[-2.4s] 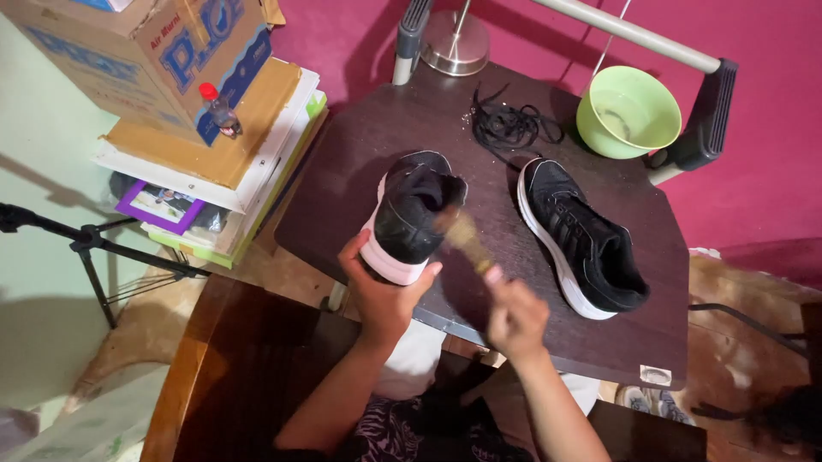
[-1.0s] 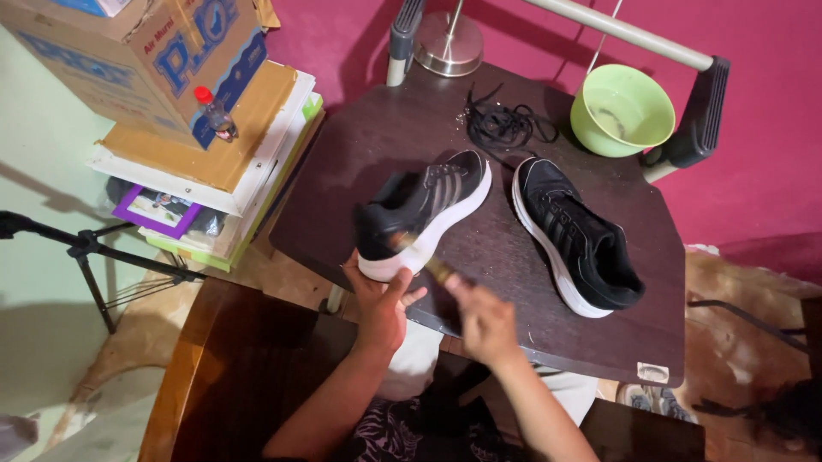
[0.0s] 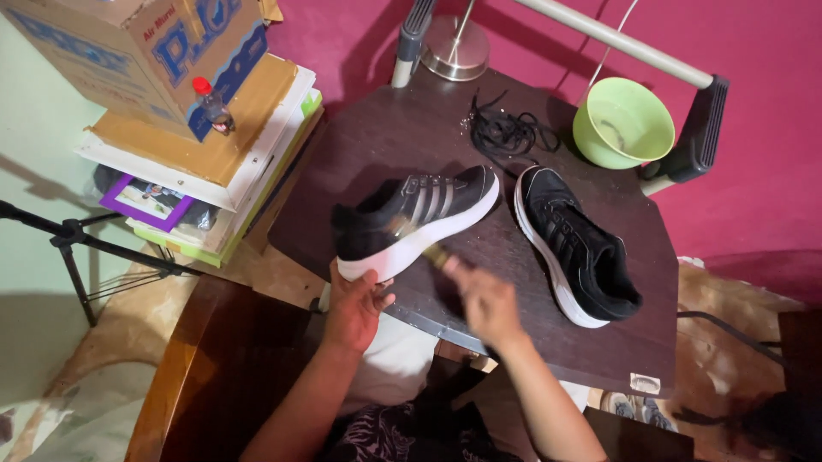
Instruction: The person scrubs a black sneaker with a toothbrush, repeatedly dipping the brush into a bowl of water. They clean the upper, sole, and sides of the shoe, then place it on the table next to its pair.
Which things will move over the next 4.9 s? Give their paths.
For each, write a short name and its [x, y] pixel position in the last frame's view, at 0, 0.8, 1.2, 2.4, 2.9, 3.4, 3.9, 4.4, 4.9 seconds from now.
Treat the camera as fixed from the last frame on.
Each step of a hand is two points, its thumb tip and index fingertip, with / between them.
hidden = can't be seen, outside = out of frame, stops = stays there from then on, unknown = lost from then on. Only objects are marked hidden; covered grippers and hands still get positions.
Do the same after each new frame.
black sneaker with white sole: [414, 221] [408, 219] [405, 221] [430, 273] [430, 271] [424, 270] stops
yellow toothbrush: [430, 250] [438, 245] [505, 209] [480, 251] [482, 250] [443, 271] [453, 237] [487, 219] [485, 228]
left hand: [370, 271]/[352, 258] [358, 267]/[351, 257] [358, 272]/[348, 254] [354, 329]/[396, 316] [354, 331]/[393, 318] [343, 335]/[384, 316] [344, 329]/[369, 311] [343, 330]/[372, 309] [344, 327]/[377, 293]
right hand: [465, 282]/[457, 296] [476, 292]/[457, 278] [526, 264]/[511, 240] [522, 302]/[503, 276] [529, 303]/[505, 276] [499, 317]/[471, 302] [486, 295]/[476, 264] [510, 271]/[497, 242] [511, 284]/[498, 251]

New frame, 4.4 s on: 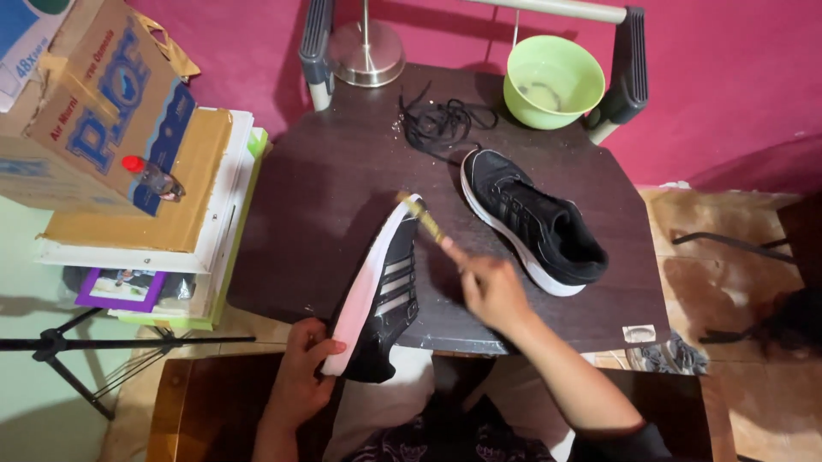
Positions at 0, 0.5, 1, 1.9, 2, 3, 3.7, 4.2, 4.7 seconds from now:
black sneaker with white sole: [379, 287] [380, 290] [385, 287] [381, 282] [383, 280] [386, 272] [379, 267] [380, 270] [331, 239]
yellow toothbrush: [429, 225] [429, 234] [397, 314] [379, 366] [376, 354] [457, 205] [447, 207] [392, 301] [463, 249]
left hand: [323, 372]/[342, 346] [322, 370]/[342, 329] [334, 362]/[341, 302] [337, 343]/[343, 296] [348, 341]/[343, 298] [344, 334]/[340, 299] [337, 336]/[327, 300] [334, 335]/[327, 300] [336, 324]/[269, 284]
right hand: [467, 268]/[444, 244] [471, 282]/[447, 254] [458, 343]/[424, 334] [443, 373]/[412, 374] [445, 355]/[413, 357] [488, 254]/[474, 232] [477, 263]/[464, 230] [441, 326]/[427, 324] [486, 296]/[479, 273]

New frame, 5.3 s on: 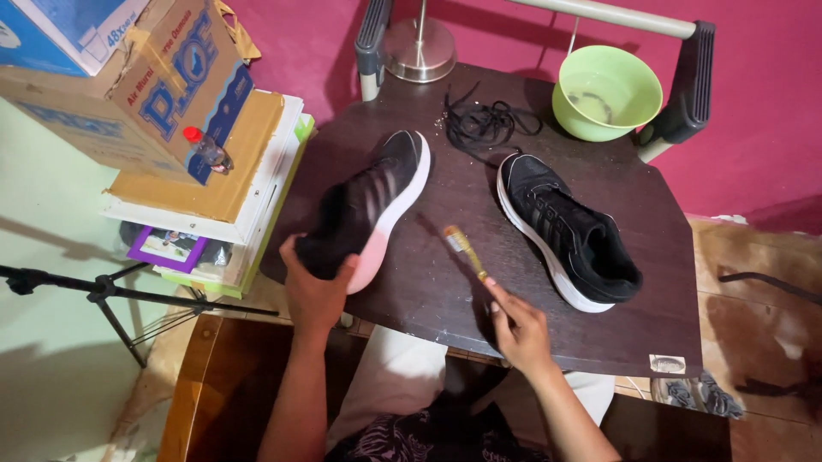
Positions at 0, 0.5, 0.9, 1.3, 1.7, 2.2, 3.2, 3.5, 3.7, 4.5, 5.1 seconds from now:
black sneaker with white sole: [365, 212] [388, 215] [388, 216] [387, 215] [385, 212] [386, 213] [391, 211] [375, 206] [388, 192] [400, 183] [386, 180]
yellow toothbrush: [470, 258] [411, 284] [485, 195] [454, 235] [388, 296] [466, 210] [480, 162] [603, 112] [629, 116] [641, 93] [650, 96]
left hand: [357, 256]/[302, 237] [346, 250]/[323, 225] [350, 253]/[320, 221] [348, 250]/[322, 221] [333, 247]/[329, 232] [335, 248]/[323, 226] [338, 247]/[325, 225] [316, 241]/[312, 220] [313, 240]/[361, 227] [326, 236]/[374, 221] [319, 239]/[363, 222]
right hand: [497, 304]/[485, 284] [450, 321]/[429, 302] [499, 266]/[492, 256] [483, 286]/[463, 262] [446, 325]/[416, 311] [500, 257]/[478, 229] [498, 226]/[485, 190] [634, 177]/[626, 138] [653, 143]/[643, 120] [658, 130]/[654, 103] [654, 152]/[660, 113]

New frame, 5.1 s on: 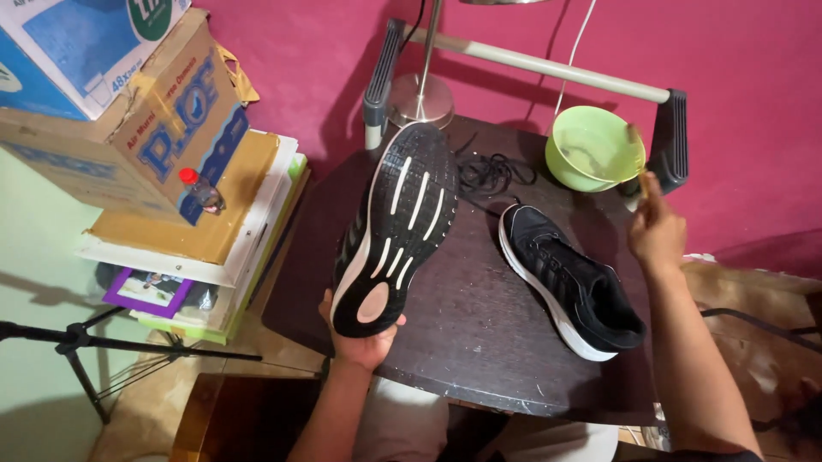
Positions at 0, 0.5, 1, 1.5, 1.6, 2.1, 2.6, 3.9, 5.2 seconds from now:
black sneaker with white sole: [396, 231] [400, 228] [409, 233] [458, 241] [451, 241] [447, 238] [450, 237] [453, 241] [446, 239]
yellow toothbrush: [638, 157] [658, 158] [662, 164] [469, 313] [448, 331] [469, 308] [468, 299] [463, 275] [466, 326]
left hand: [328, 291]/[372, 273] [330, 285]/[375, 269] [339, 290]/[384, 270] [384, 297]/[432, 303] [385, 301]/[426, 308] [380, 304]/[428, 308] stops
right hand: [644, 207]/[648, 172] [652, 208]/[661, 175] [665, 203]/[679, 182] [513, 358]/[500, 347] [508, 363]/[482, 346] [520, 346]/[503, 338] [528, 340]/[501, 320] [523, 321]/[496, 299] [524, 356]/[497, 343]

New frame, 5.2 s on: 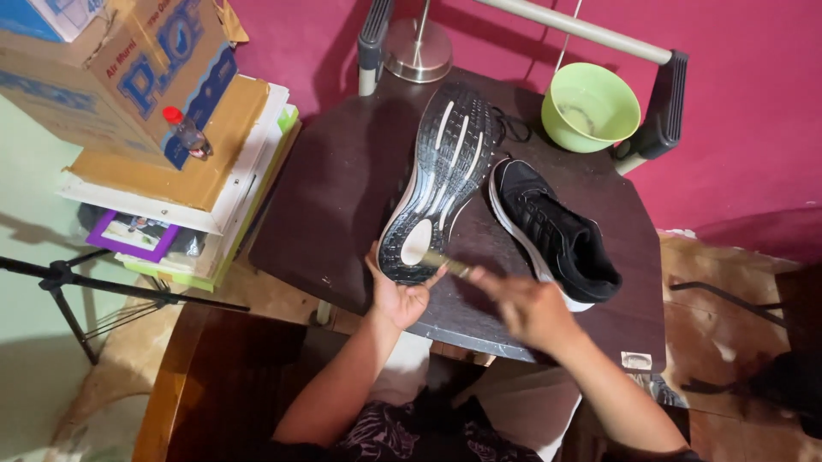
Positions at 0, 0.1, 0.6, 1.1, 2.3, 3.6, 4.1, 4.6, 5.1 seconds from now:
black sneaker with white sole: [437, 184] [437, 185] [429, 184] [404, 241] [392, 273] [406, 270] stops
yellow toothbrush: [451, 266] [470, 241] [451, 277] [443, 251] [424, 257] [448, 264] [444, 259] [456, 259] [459, 263]
left hand: [369, 241]/[420, 252] [370, 241]/[420, 253] [366, 243]/[415, 254] [337, 299]/[386, 287] [330, 320]/[378, 314] [386, 331]/[359, 294] stops
right hand: [503, 296]/[479, 283] [515, 281]/[500, 281] [503, 305]/[480, 298] [501, 286]/[491, 300] [468, 288]/[475, 304] [482, 310]/[472, 283] [476, 305]/[468, 277] [483, 308]/[474, 281] [488, 312]/[477, 286]

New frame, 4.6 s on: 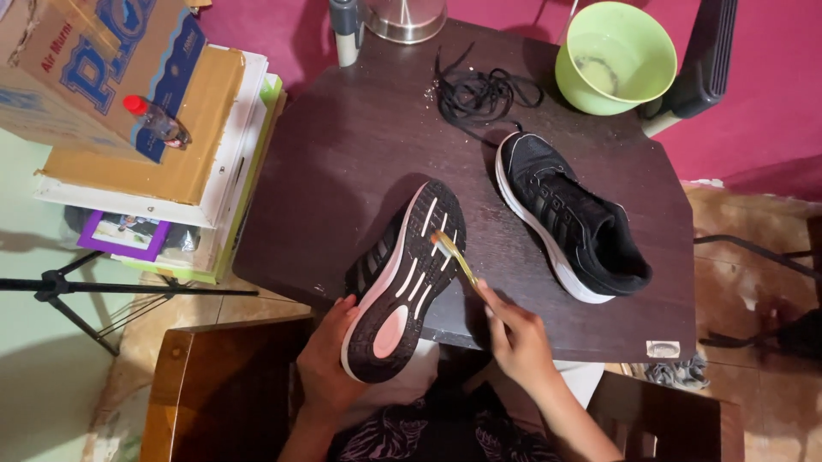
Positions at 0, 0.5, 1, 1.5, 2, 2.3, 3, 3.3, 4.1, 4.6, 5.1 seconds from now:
yellow toothbrush: [460, 261] [462, 265] [472, 268] [442, 253] [431, 239] [440, 256] [431, 253] [439, 249] [440, 278] [432, 262] [470, 219]
right hand: [492, 314]/[481, 285] [498, 319]/[484, 291] [508, 319]/[496, 291] [485, 293]/[480, 298] [477, 281]/[460, 280] [483, 298]/[474, 303] [471, 303]/[468, 312] [475, 299]/[467, 272] [481, 331]/[473, 336] [479, 309]/[473, 331] [508, 268]/[494, 241]

